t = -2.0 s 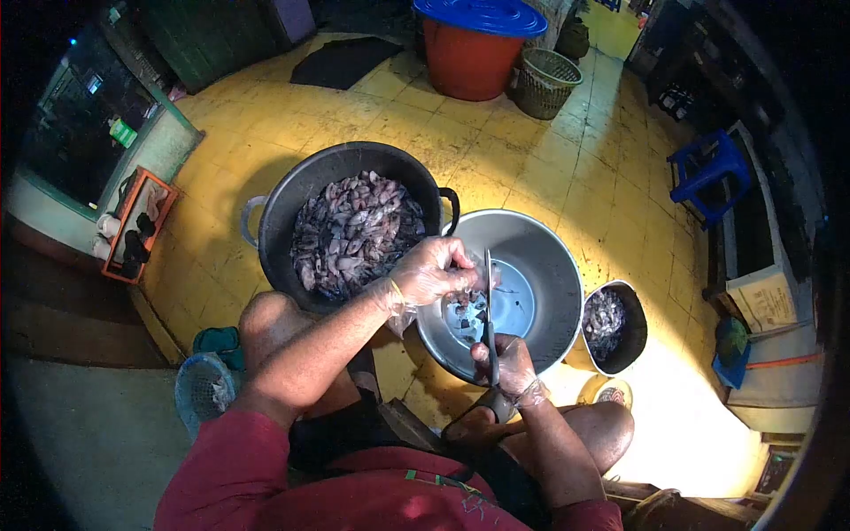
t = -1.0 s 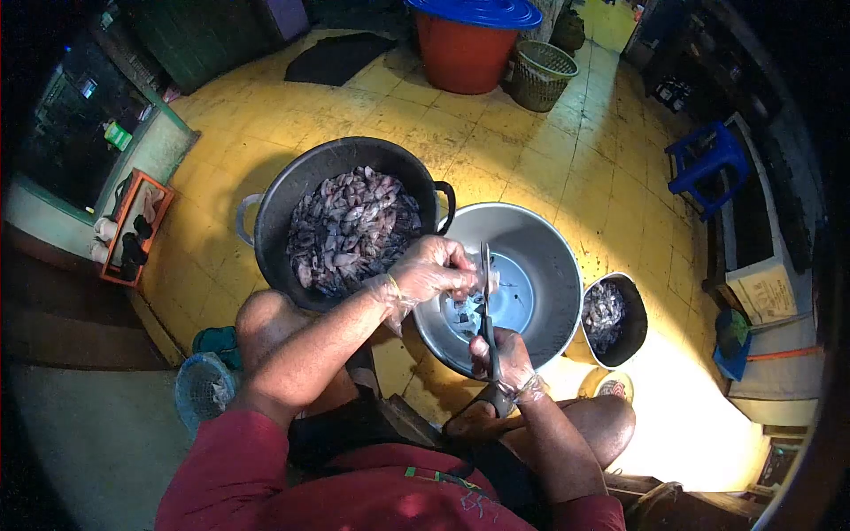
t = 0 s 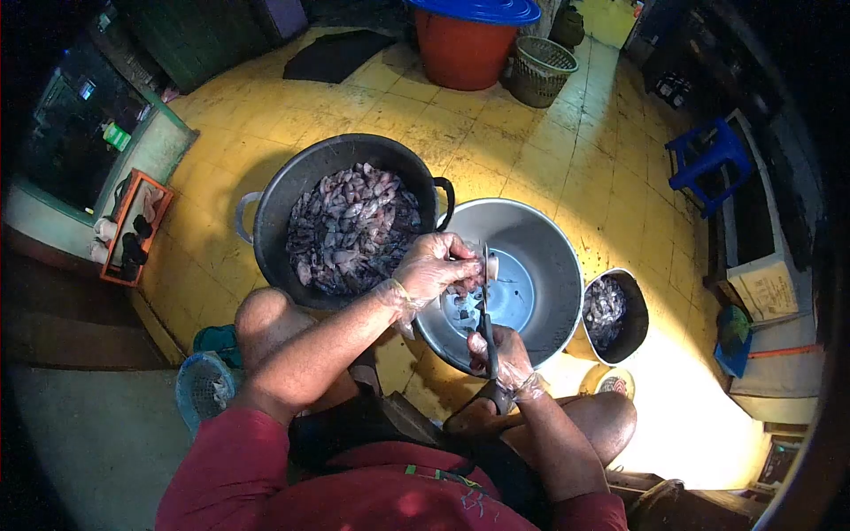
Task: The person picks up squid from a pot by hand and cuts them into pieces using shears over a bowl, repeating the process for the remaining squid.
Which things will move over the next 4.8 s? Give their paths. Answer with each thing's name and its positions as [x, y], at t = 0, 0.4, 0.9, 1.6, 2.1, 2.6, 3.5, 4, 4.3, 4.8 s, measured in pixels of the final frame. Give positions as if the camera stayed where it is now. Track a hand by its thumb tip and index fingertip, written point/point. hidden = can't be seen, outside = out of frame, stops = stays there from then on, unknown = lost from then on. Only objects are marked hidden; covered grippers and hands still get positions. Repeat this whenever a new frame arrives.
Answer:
black-handled metal shears: [485, 313] [486, 311] [504, 299] [499, 303] [487, 310] [488, 310] [483, 312] [496, 307] [515, 300] [505, 299]
small purple-grey squid: hidden hidden hidden [367, 225] [481, 261] [476, 267] [481, 258] [479, 255] [469, 264] hidden
left hand: [474, 264]/[469, 258] [474, 271]/[470, 267] [457, 253]/[454, 247] [363, 229]/[359, 224] [472, 262]/[469, 254] [469, 270]/[465, 264] [470, 262]/[466, 257] [470, 255]/[468, 251] [467, 276]/[465, 269] [389, 219]/[390, 214]
right hand: [465, 337]/[473, 348] [465, 338]/[473, 349] [481, 324]/[486, 340] [479, 325]/[483, 342] [469, 334]/[472, 345] [469, 337]/[475, 351] [464, 341]/[475, 353] [476, 330]/[477, 341] [493, 319]/[489, 332] [481, 326]/[482, 336]

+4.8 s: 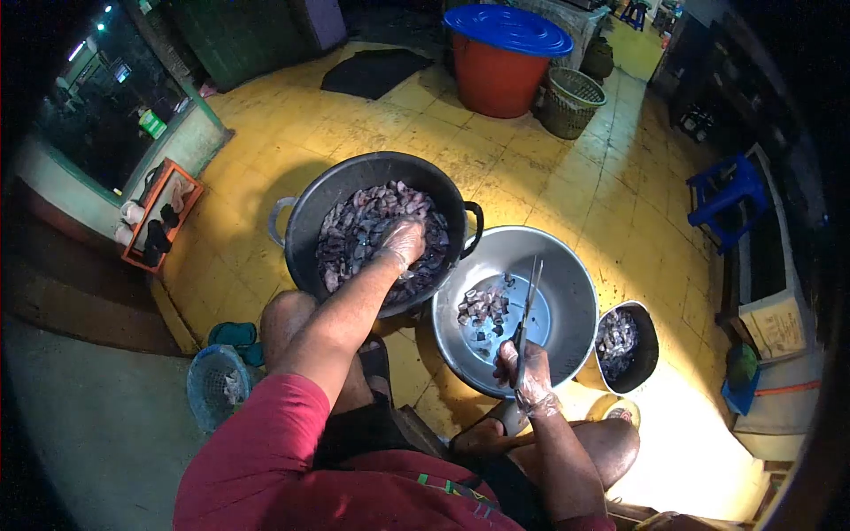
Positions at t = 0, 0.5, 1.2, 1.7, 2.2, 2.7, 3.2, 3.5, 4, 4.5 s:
black-handled metal shears: [525, 321] [509, 329] [514, 328] [507, 330] [503, 333] [505, 332] [504, 333] [504, 332] [513, 328] [525, 320]
small purple-grey squid: hidden [471, 242] [510, 281] [503, 292] [504, 286] [507, 294] [504, 288] [496, 296] [497, 299] hidden
left hand: [419, 237]/[421, 232] [471, 244]/[478, 244] [502, 287]/[497, 284] [497, 301]/[490, 293] [497, 288]/[490, 283] [501, 297]/[492, 292] [497, 294]/[487, 288] [494, 297]/[482, 290] [495, 291]/[484, 286] [447, 251]/[454, 240]
right hand: [500, 345]/[500, 355] [489, 349]/[490, 358] [490, 351]/[493, 363] [486, 356]/[492, 366] [483, 357]/[489, 367] [482, 356]/[494, 365] [483, 357]/[495, 368] [484, 358]/[492, 371] [492, 350]/[497, 367] [505, 342]/[500, 356]

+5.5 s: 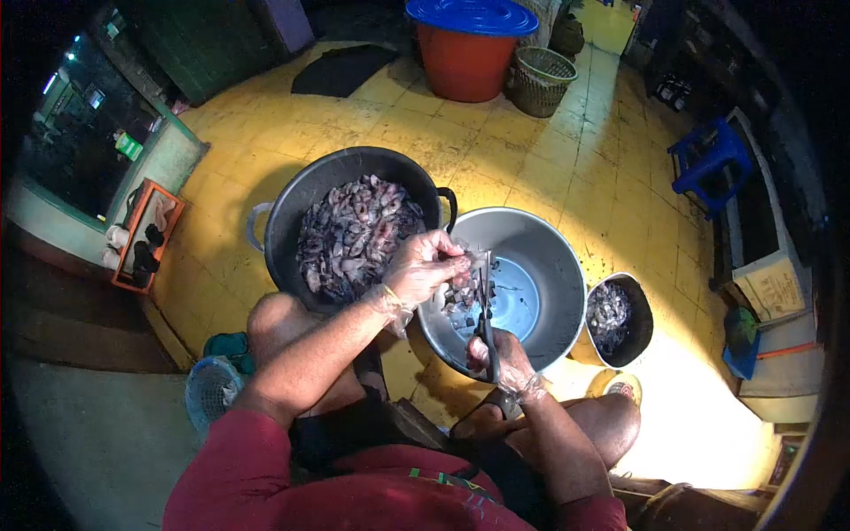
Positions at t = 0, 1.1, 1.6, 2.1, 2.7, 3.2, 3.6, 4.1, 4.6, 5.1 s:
black-handled metal shears: [485, 316] [486, 315] [485, 316] [512, 300] [500, 305] [487, 314] [491, 310] [502, 307] [490, 311] [488, 313]
small purple-grey squid: [470, 262] [476, 272] [476, 282] hidden hidden hidden hidden hidden hidden hidden
small purple-grey squid: hidden hidden hidden hidden [382, 208] [479, 256] [483, 265] [483, 262] [477, 250] [482, 262]
left hand: [462, 261]/[457, 256] [471, 273]/[468, 269] [470, 287]/[464, 283] [422, 239]/[423, 233] [383, 215]/[384, 213] [469, 255]/[470, 249] [476, 266]/[471, 262] [474, 263]/[475, 255] [468, 254]/[464, 247] [476, 267]/[469, 264]
right hand: [468, 342]/[472, 349] [468, 343]/[472, 352] [465, 344]/[473, 352] [488, 324]/[491, 334] [480, 328]/[485, 339] [470, 338]/[472, 351] [472, 336]/[476, 347] [477, 330]/[479, 345] [483, 332]/[478, 355] [470, 337]/[477, 358]

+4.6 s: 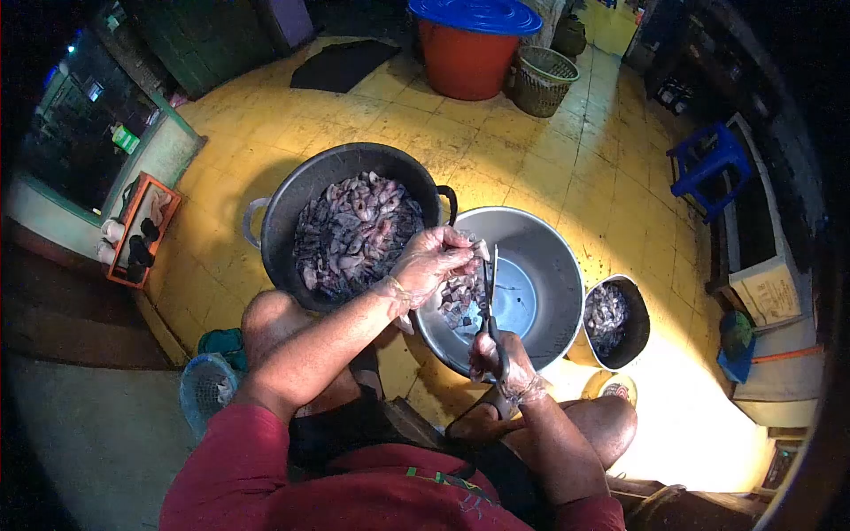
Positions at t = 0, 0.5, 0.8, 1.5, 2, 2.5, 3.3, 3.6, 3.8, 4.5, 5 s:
black-handled metal shears: [490, 312] [487, 314] [484, 314] [513, 304] [509, 303] [495, 306] [486, 314] [493, 310] [507, 305] [481, 316] [488, 313]
small purple-grey squid: [478, 250] [482, 262] [481, 263] [487, 289] hidden hidden hidden hidden hidden hidden hidden
small purple-grey squid: hidden hidden hidden hidden hidden [403, 208] [476, 274] [476, 271] [474, 258] [476, 283] [476, 264]
left hand: [469, 254]/[465, 247] [477, 267]/[469, 264] [476, 268]/[467, 265] [486, 302]/[488, 293] [363, 235]/[356, 229] [407, 213]/[414, 200] [470, 272]/[465, 268] [470, 273]/[471, 266] [464, 259]/[470, 251] [469, 282]/[462, 277] [466, 260]/[468, 256]
right hand: [483, 332]/[477, 355] [470, 338]/[475, 358] [465, 343]/[474, 350] [500, 316]/[483, 335] [505, 314]/[484, 337] [484, 325]/[478, 341] [469, 342]/[475, 354] [472, 336]/[478, 351] [486, 322]/[484, 341] [464, 345]/[472, 350] [470, 338]/[473, 350]

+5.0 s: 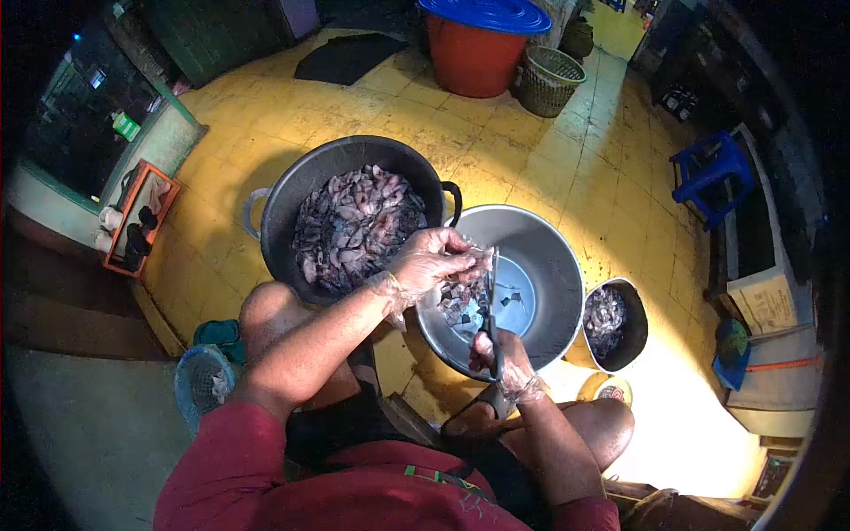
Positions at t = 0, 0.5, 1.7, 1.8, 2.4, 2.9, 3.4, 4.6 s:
black-handled metal shears: [490, 312] [487, 313] [508, 300] [509, 300] [500, 303] [485, 313] stops
small purple-grey squid: hidden hidden hidden hidden [364, 213] [478, 274] [483, 278] [483, 271]
left hand: [471, 258]/[473, 253] [473, 266]/[463, 261] [351, 237]/[345, 233] [346, 235]/[341, 230] [374, 213]/[364, 215] [470, 275]/[462, 270] [473, 284]/[466, 277] [472, 275]/[466, 273]
right hand: [472, 336]/[474, 349] [466, 344]/[474, 354] [489, 321]/[491, 340] [485, 322]/[489, 342] [480, 328]/[483, 343] [468, 341]/[474, 351] stops

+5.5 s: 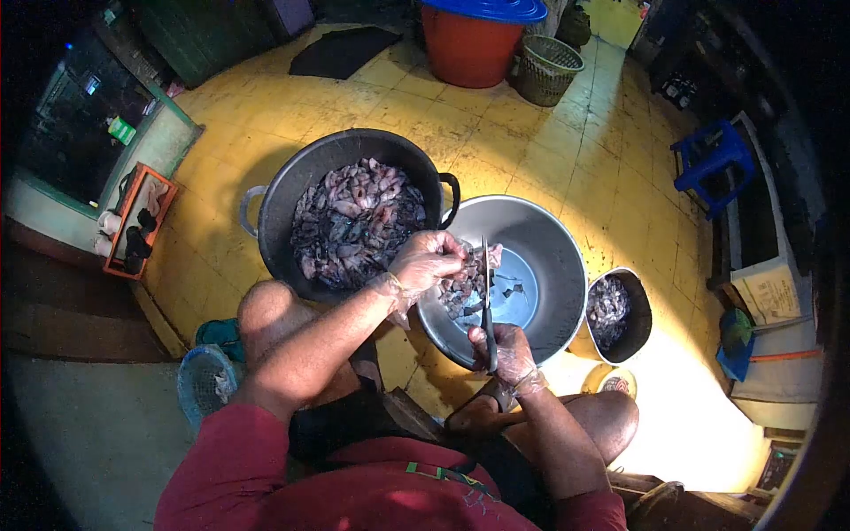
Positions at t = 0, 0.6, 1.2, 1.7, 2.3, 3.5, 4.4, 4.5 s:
black-handled metal shears: [487, 305] [482, 306] [486, 306] [484, 306] [481, 311] [482, 311] [511, 294] [511, 292]
left hand: [461, 262]/[462, 258] [472, 260]/[465, 254] [458, 251]/[453, 247] [465, 252]/[458, 243] [463, 269]/[456, 264] [476, 277]/[466, 274] [384, 227]/[385, 218] [383, 225]/[384, 216]
right hand: [469, 332]/[475, 352] [465, 336]/[481, 343] [468, 333]/[474, 348] [466, 336]/[477, 345] [462, 339]/[470, 350] [459, 339]/[468, 349] [486, 314]/[487, 324] [484, 317]/[485, 321]

